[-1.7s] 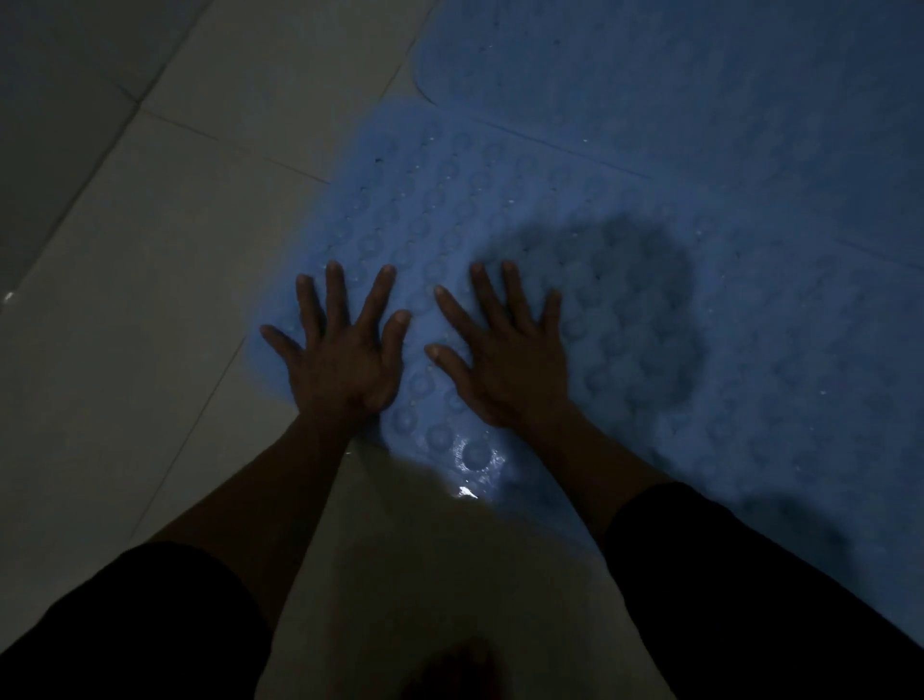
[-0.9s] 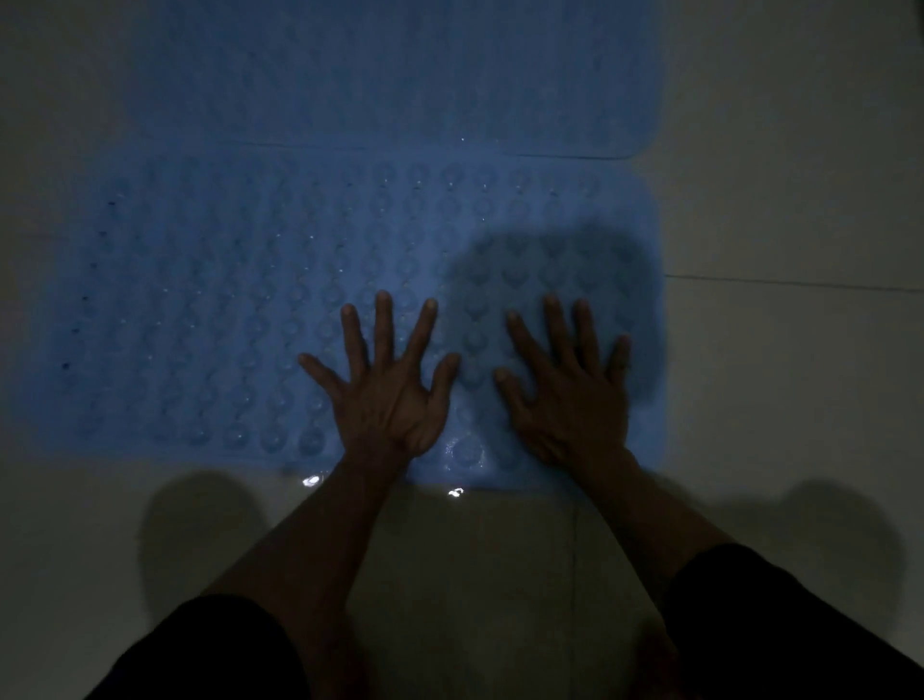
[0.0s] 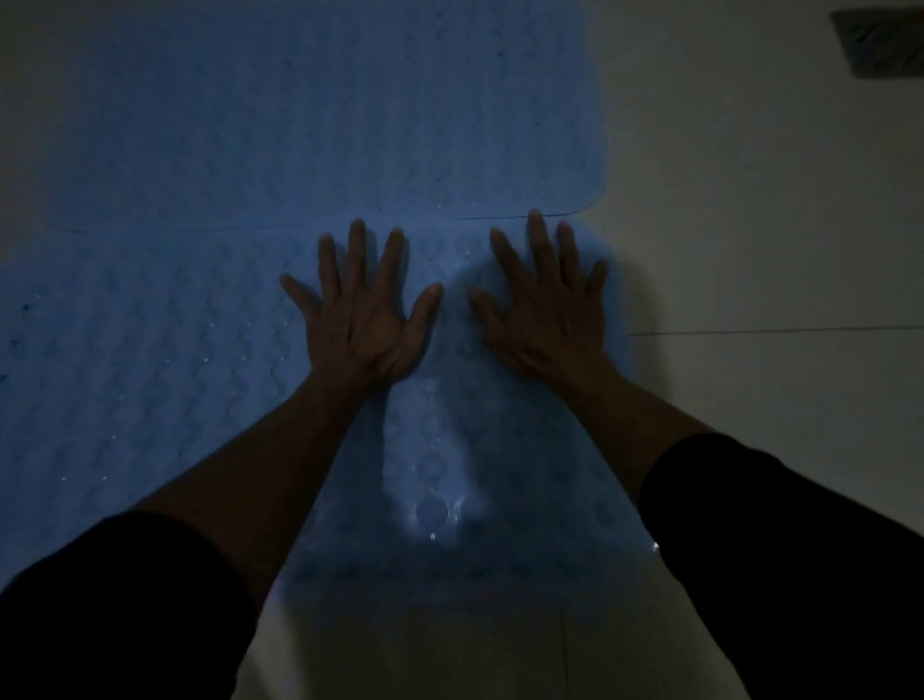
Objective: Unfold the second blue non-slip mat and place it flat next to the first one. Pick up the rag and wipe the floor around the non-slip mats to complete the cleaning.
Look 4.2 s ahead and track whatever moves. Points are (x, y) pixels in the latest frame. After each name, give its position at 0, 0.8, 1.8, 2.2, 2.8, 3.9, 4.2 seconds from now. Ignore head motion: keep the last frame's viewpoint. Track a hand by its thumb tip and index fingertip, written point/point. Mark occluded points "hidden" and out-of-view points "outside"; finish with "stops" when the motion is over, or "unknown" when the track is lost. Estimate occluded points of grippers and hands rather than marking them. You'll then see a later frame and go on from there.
left hand: (434, 283)/(391, 227) (435, 263)/(400, 207) (422, 290)/(392, 242) (317, 213)/(277, 152) unknown
right hand: (478, 289)/(504, 229) (470, 264)/(502, 207) (475, 272)/(494, 225) (486, 219)/(521, 149) unknown

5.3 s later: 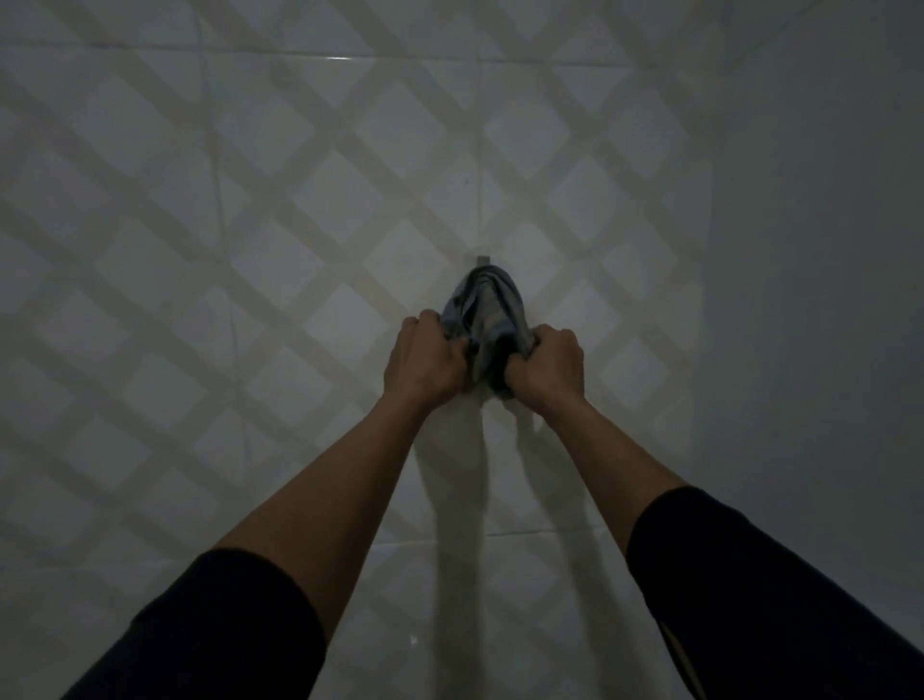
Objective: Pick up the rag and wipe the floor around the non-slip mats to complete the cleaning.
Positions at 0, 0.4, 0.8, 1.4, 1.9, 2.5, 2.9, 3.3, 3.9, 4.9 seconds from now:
gray-blue striped rag: (487, 320) (479, 313) (351, 490) outside outside outside outside outside outside outside
left hand: (463, 336)/(442, 335) (424, 318)/(420, 323) (260, 452)/(275, 447) outside outside outside outside outside outside outside
right hand: (516, 360)/(523, 358) (547, 327)/(545, 309) (476, 438)/(455, 431) outside outside outside outside outside outside outside

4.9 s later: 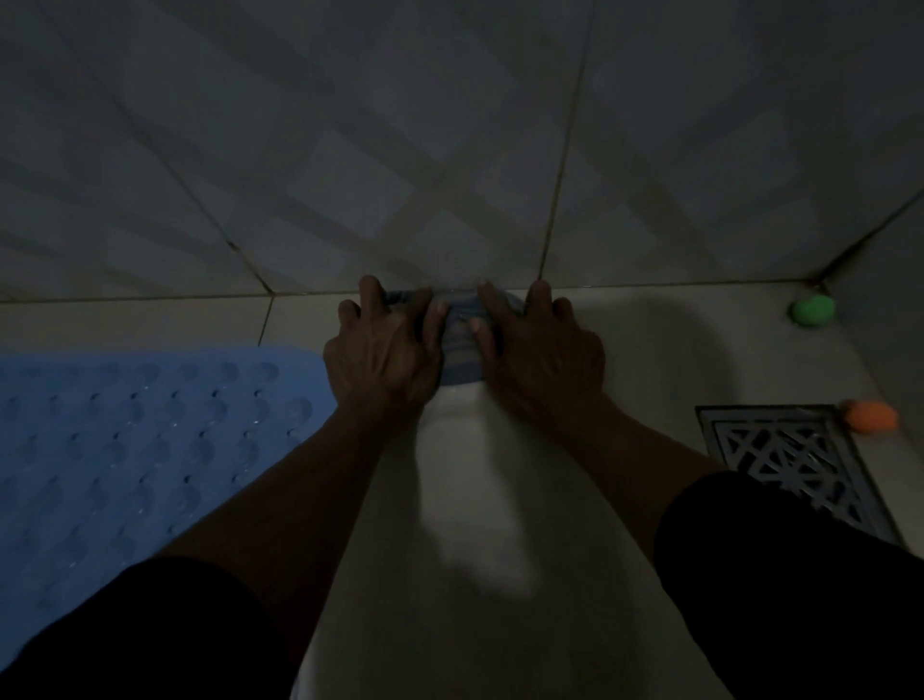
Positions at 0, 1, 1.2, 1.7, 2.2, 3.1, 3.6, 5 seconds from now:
gray-blue striped rag: (459, 335) (435, 443) (428, 474) (424, 488) (412, 577) outside outside outside
left hand: (443, 306)/(423, 294) (421, 437)/(387, 377) (412, 466)/(377, 403) (406, 487)/(372, 419) (395, 565)/(361, 492) outside outside outside
right hand: (481, 320)/(489, 280) (456, 443)/(473, 375) (452, 478)/(469, 401) (445, 490)/(466, 413) (441, 588)/(464, 495) outside outside outside

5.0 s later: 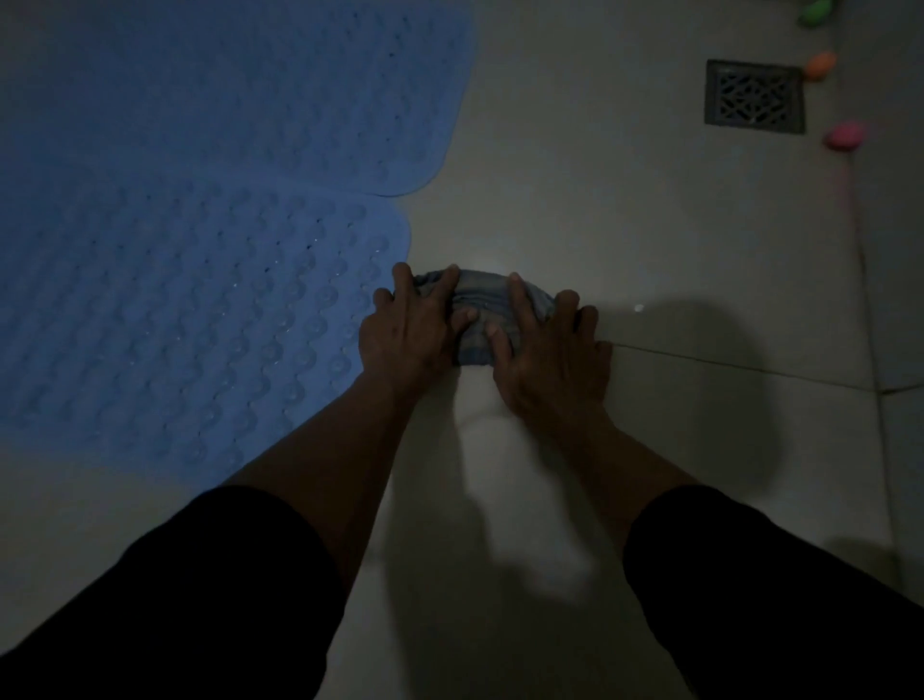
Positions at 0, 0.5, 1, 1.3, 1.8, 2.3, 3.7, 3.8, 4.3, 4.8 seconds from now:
gray-blue striped rag: (481, 316) (439, 409) (394, 480) (384, 500) (286, 604) (163, 563) outside outside outside outside
left hand: (470, 307)/(449, 262) (431, 402)/(408, 350) (382, 476)/(354, 417) (372, 497)/(347, 440) (271, 608)/(233, 551) (128, 578)/(89, 548) outside outside outside outside
right hand: (498, 326)/(525, 275) (459, 425)/(487, 367) (413, 502)/(439, 435) (400, 523)/(428, 454) (318, 610)/(328, 535) (194, 538)/(189, 482) outside outside outside outside

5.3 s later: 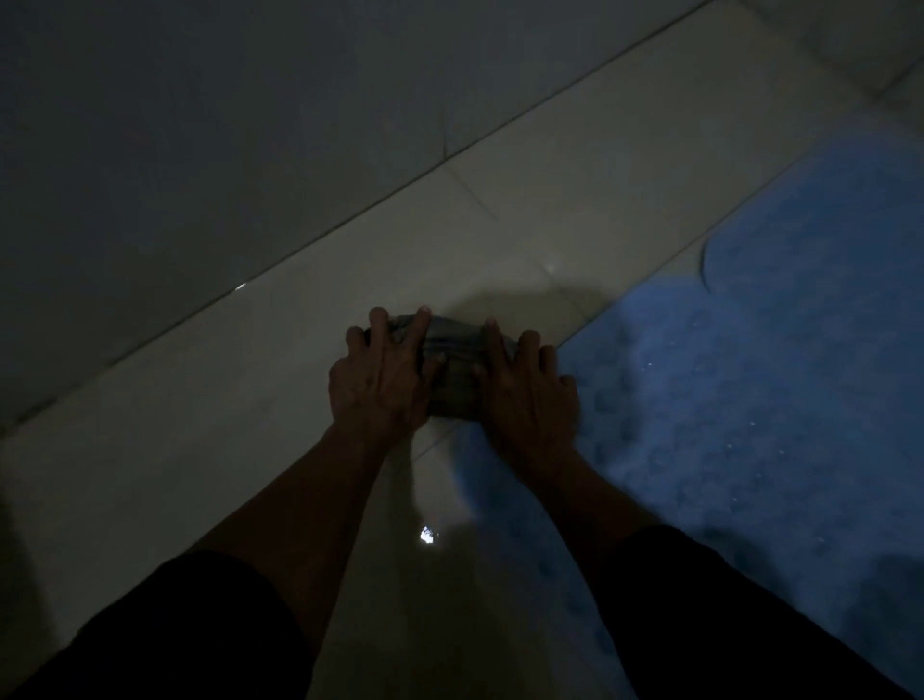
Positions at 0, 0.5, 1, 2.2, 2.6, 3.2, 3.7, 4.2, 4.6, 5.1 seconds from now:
gray-blue striped rag: (452, 367) (475, 341) (544, 286) (695, 193) (730, 163) (773, 131) (832, 116) (880, 132) outside outside
left hand: (440, 351)/(421, 305) (468, 325)/(457, 290) (539, 265)/(525, 227) (698, 171)/(689, 137) (739, 138)/(733, 107) (777, 118)/(769, 83) (836, 91)/(818, 70) (884, 107)/(859, 93) outside/(903, 124) outside
right hand: (479, 371)/(502, 327) (506, 354)/(530, 316) (564, 326)/(590, 276) (713, 216)/(742, 177) (740, 196)/(775, 171) (769, 155)/(834, 111) (856, 122)/(888, 95) (911, 128)/outside outside outside

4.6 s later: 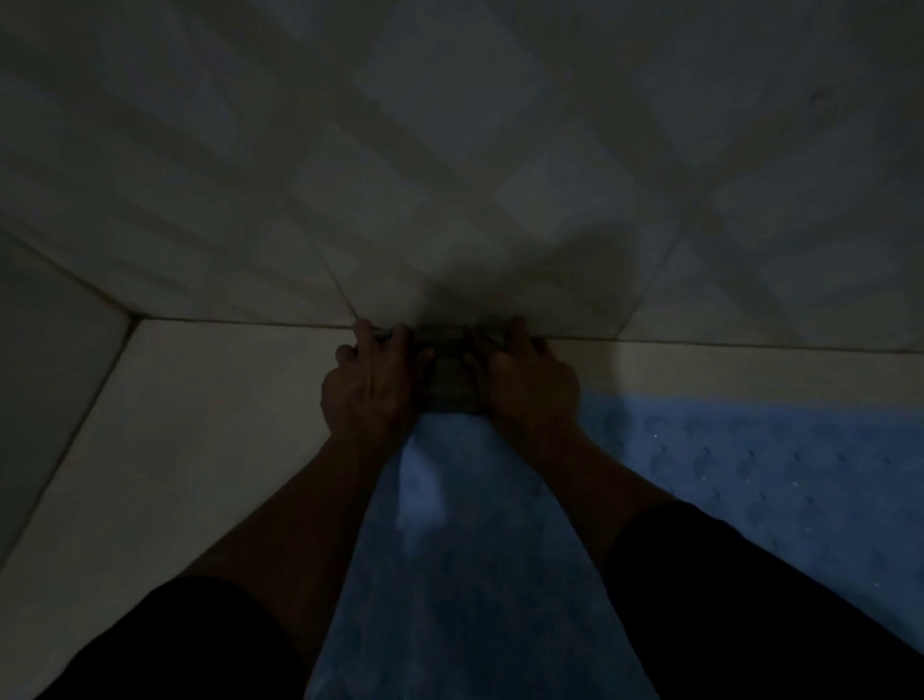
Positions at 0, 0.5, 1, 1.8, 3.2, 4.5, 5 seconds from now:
gray-blue striped rag: (448, 368) (535, 376) (600, 378) (641, 383) outside outside outside
left hand: (432, 350)/(403, 341) (527, 354)/(489, 344) (596, 358)/(554, 350) (625, 365)/(583, 343) outside/(888, 375) outside outside
right hand: (470, 358)/(473, 325) (565, 389)/(564, 357) (627, 393)/(625, 365) (668, 370)/(676, 336) outside outside outside

